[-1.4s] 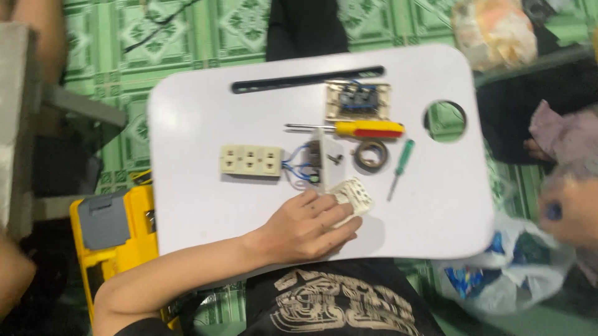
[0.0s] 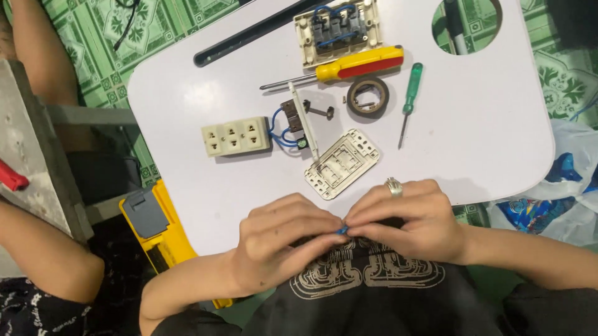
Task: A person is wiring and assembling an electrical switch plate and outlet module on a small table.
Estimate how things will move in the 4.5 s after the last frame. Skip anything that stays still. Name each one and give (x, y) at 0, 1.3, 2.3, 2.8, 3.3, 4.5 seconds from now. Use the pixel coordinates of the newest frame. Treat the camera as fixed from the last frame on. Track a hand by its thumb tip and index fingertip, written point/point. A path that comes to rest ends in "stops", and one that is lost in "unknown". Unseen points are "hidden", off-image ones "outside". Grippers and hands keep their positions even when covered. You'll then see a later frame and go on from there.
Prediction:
blue candy wrapper: (343, 230) hidden hidden hidden (349, 253) hidden
left hand: (345, 243)/(342, 226) (323, 324)/(333, 323) (287, 332)/outside outside (309, 269)/(330, 264) (306, 163)/(295, 145)
right hand: (357, 233)/(349, 224) (333, 306)/(353, 308) unknown

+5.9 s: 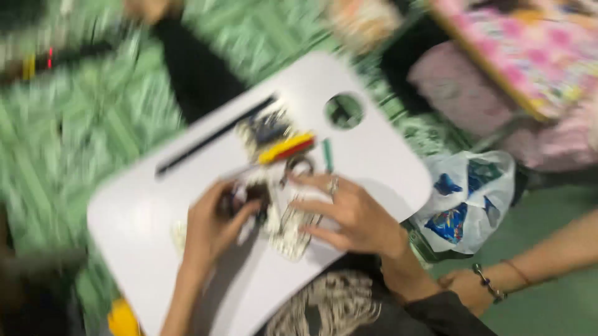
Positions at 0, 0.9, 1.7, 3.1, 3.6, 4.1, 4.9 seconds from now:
green screwdriver: (328, 157) (328, 157) (328, 157) (327, 168) (297, 207) (300, 219) (297, 211)
white switch plate with blue wires: (266, 201) (263, 197) (261, 202) (254, 201) (257, 199) (254, 200) (260, 201)
left hand: (260, 204)/(243, 184) (257, 213)/(258, 200) (241, 202)/(250, 198) (230, 213)/(247, 212) (252, 208)/(255, 206) (262, 202)/(251, 211) (267, 205)/(263, 203)
right hand: (296, 228)/(290, 202) (272, 214)/(268, 197) (268, 219)/(258, 191) (330, 175)/(323, 174) (303, 208)/(299, 201) (296, 221)/(298, 217) (290, 210)/(289, 208)

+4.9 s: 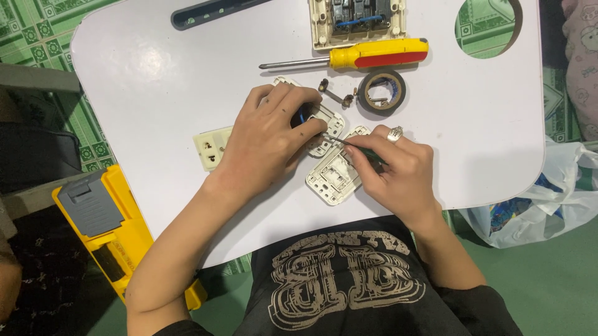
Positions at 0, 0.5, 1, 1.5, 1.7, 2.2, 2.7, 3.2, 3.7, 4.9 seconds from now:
green screwdriver: (361, 150) (358, 153) (362, 149) (350, 139) (350, 135) (354, 138) (357, 141) (360, 144) (362, 146) (522, 89)
white empty switch cover plate: (340, 170) (340, 170) (340, 170) (340, 170) (340, 170) (340, 170) (340, 170) (340, 170) (340, 170) (455, 84)
right hand: (349, 145)/(349, 142) (350, 145)/(344, 142) (351, 144)/(344, 140) (353, 144)/(348, 141) (352, 144)/(344, 140) (362, 149)/(344, 137) (355, 141)/(343, 133) (346, 141)/(341, 133) (348, 141)/(344, 137) (500, 70)/(501, 70)

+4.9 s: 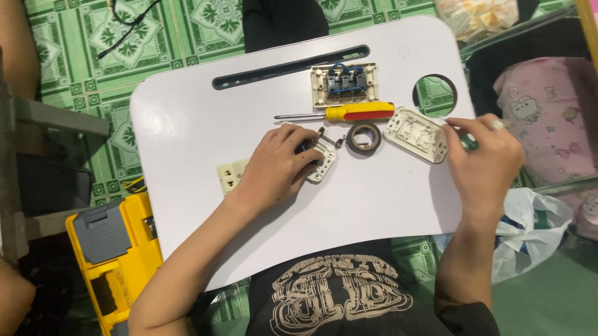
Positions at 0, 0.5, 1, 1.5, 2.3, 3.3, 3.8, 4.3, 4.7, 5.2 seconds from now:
green screwdriver: (465, 139) (351, 180) (345, 175) (346, 174) hidden (350, 181) (348, 178) (346, 178) (349, 181) (351, 181)
right hand: (446, 125)/(447, 125) (341, 177)/(337, 173) (332, 173)/(334, 169) (334, 175)/(328, 167) (335, 170)/(329, 166) (350, 182)/(340, 168) (349, 183)/(337, 167) (342, 181)/(337, 167) (341, 184)/(336, 166) (346, 186)/(338, 168)

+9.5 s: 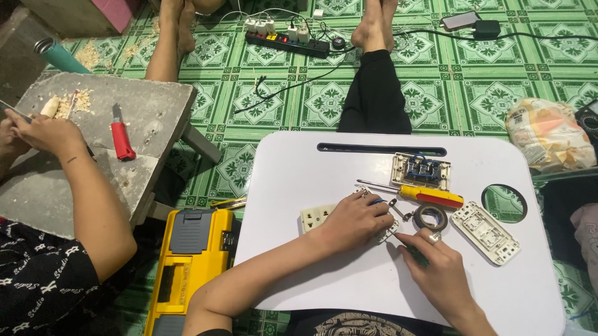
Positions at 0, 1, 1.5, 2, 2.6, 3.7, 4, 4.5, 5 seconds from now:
green screwdriver: (413, 251) (457, 208) (406, 222) (404, 218) (461, 212) (457, 214) (432, 217) (430, 223) (423, 220)
cream three-socket outlet block: (318, 217) (318, 217) (318, 217) (318, 217) (320, 217) (346, 212) (346, 222) (344, 222) (330, 238)
left hand: (387, 223)/(383, 223) (395, 226)/(389, 224) (394, 224)/(402, 199) (394, 223)/(404, 198) (390, 222)/(395, 187) (361, 211)/(384, 198) (364, 235)/(386, 202) (357, 229)/(382, 196) (363, 229)/(381, 191)
right hand: (402, 250)/(398, 234) (439, 199)/(436, 195) (401, 220)/(395, 218) (402, 219)/(396, 219) (447, 198)/(445, 194) (440, 207)/(433, 194) (430, 220)/(418, 203) (420, 222)/(412, 214) (419, 223)/(409, 214)

